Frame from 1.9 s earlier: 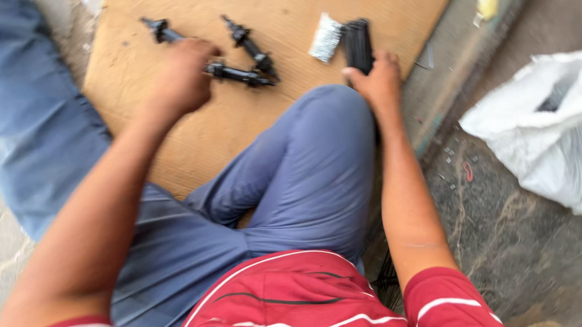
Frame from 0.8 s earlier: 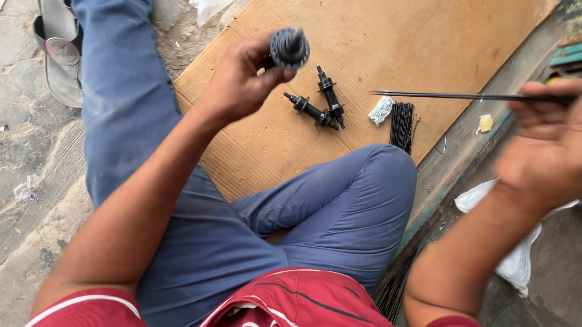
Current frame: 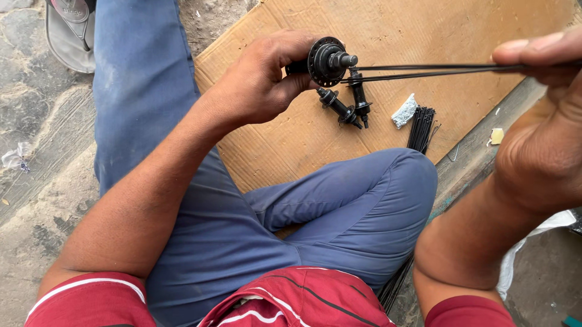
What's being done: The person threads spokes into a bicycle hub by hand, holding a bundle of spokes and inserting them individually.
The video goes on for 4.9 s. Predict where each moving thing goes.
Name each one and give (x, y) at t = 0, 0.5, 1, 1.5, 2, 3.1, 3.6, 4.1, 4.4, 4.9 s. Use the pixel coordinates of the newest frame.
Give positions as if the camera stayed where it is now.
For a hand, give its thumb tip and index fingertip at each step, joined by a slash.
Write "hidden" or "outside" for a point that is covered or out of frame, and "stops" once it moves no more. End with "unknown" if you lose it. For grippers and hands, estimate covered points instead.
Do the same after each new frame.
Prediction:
black bicycle hub: (320, 63) (317, 91) (317, 104) (322, 111) (327, 110) (317, 120) (319, 117) (327, 88) (324, 91) (324, 96)
small bunch of black spokes: (468, 69) (454, 65) (454, 81) (457, 79) (450, 75) (451, 77) (442, 79) (485, 122) (482, 111) (480, 119)
left hand: (322, 83)/(333, 57) (309, 112)/(330, 92) (306, 129)/(334, 110) (307, 133)/(335, 117) (310, 133)/(337, 120) (302, 139)/(317, 134) (305, 135)/(324, 130) (307, 108)/(333, 85) (305, 110)/(332, 84) (305, 115)/(331, 92)
right hand: (570, 90)/(520, 83) (574, 63)/(509, 62) (578, 52)/(511, 62) outside/(511, 51) (563, 61)/(501, 61) (544, 40)/(535, 35) (484, 53)/(495, 44) (450, 137)/(443, 123) (500, 130)/(502, 113) (508, 130)/(511, 112)

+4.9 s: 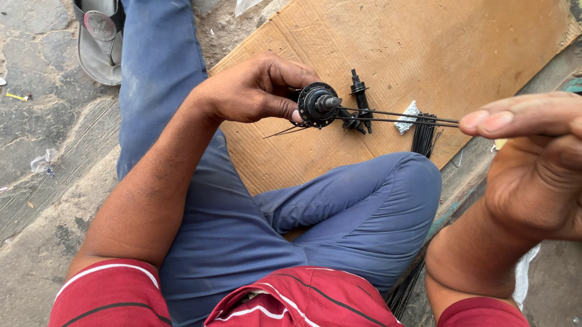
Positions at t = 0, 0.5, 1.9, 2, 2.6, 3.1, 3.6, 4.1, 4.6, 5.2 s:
black bicycle hub: (316, 104) (321, 105) (369, 63) (387, 44) (350, 67) (359, 83) (355, 92) (350, 99) (354, 88) (354, 82)
small bunch of black spokes: (459, 123) (424, 90) (378, 91) (382, 88) hidden hidden hidden hidden hidden hidden
small bunch of black spokes: hidden hidden hidden hidden (561, 123) (523, 107) (509, 109) (508, 99) (382, 78) hidden
left hand: (301, 123)/(326, 102) (308, 121)/(333, 102) (373, 62)/(376, 48) (392, 40)/(399, 28) (361, 61)/(380, 55) (371, 79)/(383, 77) (368, 88)/(391, 85) (367, 91)/(392, 87) (367, 80)/(396, 67) (372, 80)/(380, 74)
right hand: (485, 132)/(487, 115) (437, 66)/(442, 50) (412, 152)/(425, 153) (419, 148)/(421, 151) outside (580, 124)/outside outside outside (464, 87)/(461, 86) (424, 146)/(426, 149)

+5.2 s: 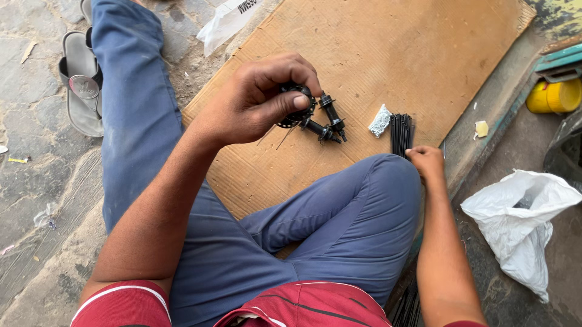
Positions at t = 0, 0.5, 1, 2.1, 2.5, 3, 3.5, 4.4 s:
black bicycle hub: (295, 105) (294, 99) (290, 101) (294, 97) (298, 99) (298, 91) (292, 85) (282, 104)
small bunch of black spokes: hidden (489, 112) (445, 111) (428, 111) (422, 108) (358, 60) (341, 71) (428, 85)
left hand: (311, 101)/(317, 95) (301, 87)/(317, 84) (301, 82)/(314, 86) (302, 88)/(318, 86) (303, 88)/(322, 60) (298, 73)/(296, 13) (291, 65)/outside (291, 79)/outside
right hand: (409, 150)/(412, 153) (537, 108)/(545, 97) (494, 115)/(508, 101) (481, 106)/(499, 93) (451, 84)/(467, 68) (363, 57)/(361, 43) (308, 77)/(324, 26) (469, 73)/(461, 67)

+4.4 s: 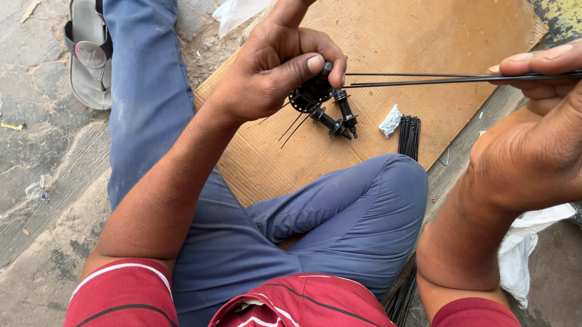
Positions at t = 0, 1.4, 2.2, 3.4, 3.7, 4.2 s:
black bicycle hub: (313, 88) (304, 98) (300, 99) (305, 93) (302, 97) (307, 101)
small bunch of black spokes: (473, 78) (456, 106) (436, 116) (354, 112) (433, 126) (433, 109)
left hand: (325, 63)/outside (318, 74)/(333, 0) (309, 70)/outside (312, 61)/outside (315, 68)/outside (329, 73)/(349, 10)
right hand: (520, 68)/(509, 63) (473, 98)/(480, 88) (448, 100)/(459, 102) (332, 116)/(328, 108) (463, 109)/(449, 113) (448, 94)/(444, 90)

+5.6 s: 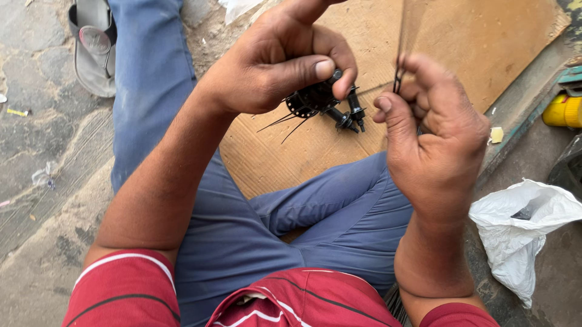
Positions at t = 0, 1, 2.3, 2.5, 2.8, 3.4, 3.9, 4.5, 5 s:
black bicycle hub: (313, 96) (311, 87) (318, 84) (322, 86) (313, 85) (310, 79) (305, 72) stops
small bunch of black spokes: (397, 82) (445, 115) (395, 92) hidden hidden hidden hidden hidden hidden
small bunch of black spokes: hidden hidden hidden hidden hidden (514, 145) (472, 107) (456, 86) (421, 47)
left hand: (327, 72)/outside (326, 59)/outside (330, 59)/(344, 5) (331, 68)/(340, 13) (321, 54)/outside (311, 56)/outside (313, 50)/outside (318, 56)/outside (321, 58)/outside
right hand: (388, 85)/(405, 62) (501, 119)/(513, 108) (421, 70)/(431, 78) (420, 89)/(420, 80) (411, 146)/(424, 149) (551, 127)/(540, 125) (516, 95)/(532, 97) (492, 69)/(500, 79) (394, 67)/(398, 59)

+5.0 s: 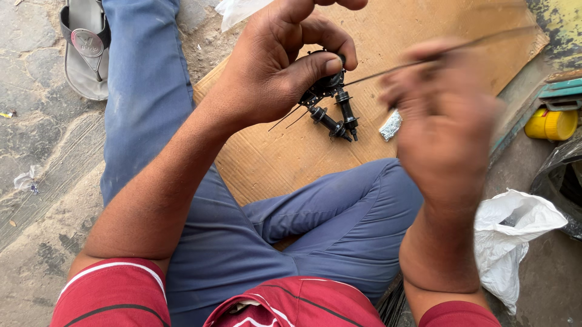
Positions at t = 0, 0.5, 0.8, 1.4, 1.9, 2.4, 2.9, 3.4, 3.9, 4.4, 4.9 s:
small bunch of black spokes: (432, 58) (461, 114) (457, 105) (460, 99) (459, 98) (453, 90) (456, 89) (456, 91) (425, 69) (450, 110) (399, 73)
right hand: (406, 76)/(409, 69) (518, 109)/(522, 106) (500, 95)/(510, 98) (499, 84)/(507, 91) (503, 82)/(506, 92) (484, 75)/(491, 83) (488, 69)/(497, 80) (488, 70)/(496, 82) (403, 72)/(408, 79) (492, 98)/(505, 101) (394, 79)/(404, 75)

